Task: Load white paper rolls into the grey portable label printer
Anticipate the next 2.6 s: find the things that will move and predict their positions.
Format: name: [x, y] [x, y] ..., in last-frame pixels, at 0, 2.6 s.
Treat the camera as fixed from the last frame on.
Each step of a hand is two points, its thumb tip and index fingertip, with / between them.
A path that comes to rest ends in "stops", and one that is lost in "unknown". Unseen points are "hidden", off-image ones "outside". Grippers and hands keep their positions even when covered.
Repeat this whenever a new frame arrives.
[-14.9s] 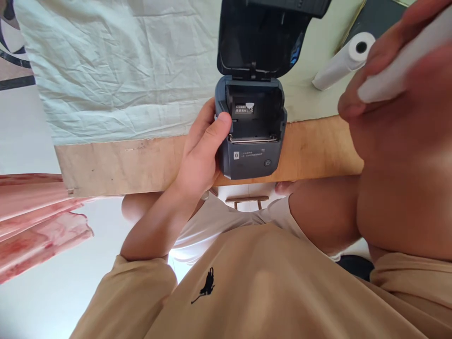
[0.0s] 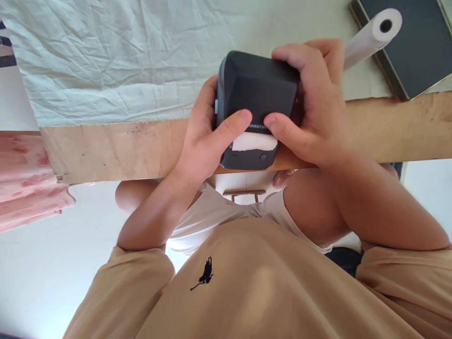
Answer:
grey portable label printer: [256, 111] [259, 122]
white paper roll with wide black core: [254, 141] [264, 141]
right hand: [264, 122]/[265, 61] [314, 267]/[311, 275]

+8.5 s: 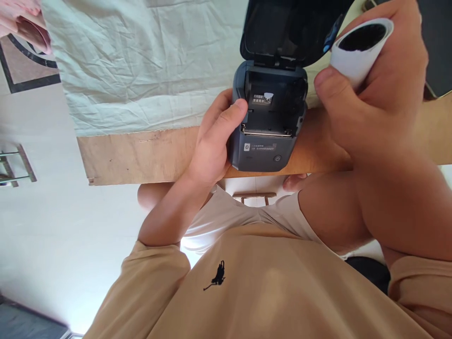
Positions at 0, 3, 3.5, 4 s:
white paper roll with wide black core: [359, 53] [330, 68] stops
white paper roll with narrow core: hidden [273, 123] [272, 150] [269, 143]
left hand: [222, 69]/[259, 102] [250, 158]/[237, 69] [275, 129]/[257, 89] [271, 114]/[256, 93]

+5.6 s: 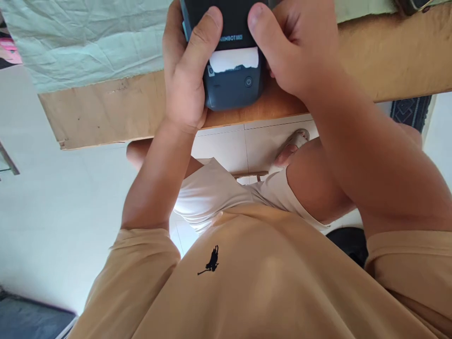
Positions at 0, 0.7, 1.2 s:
grey portable label printer: [230, 40] [217, 36] [210, 32]
white paper roll with narrow core: [234, 60] [231, 74] [217, 77]
left hand: [226, 25]/[212, 17] [202, 5]/outside outside
right hand: [226, 5]/[277, 48] [225, 29]/[287, 67] [221, 34]/[273, 89]

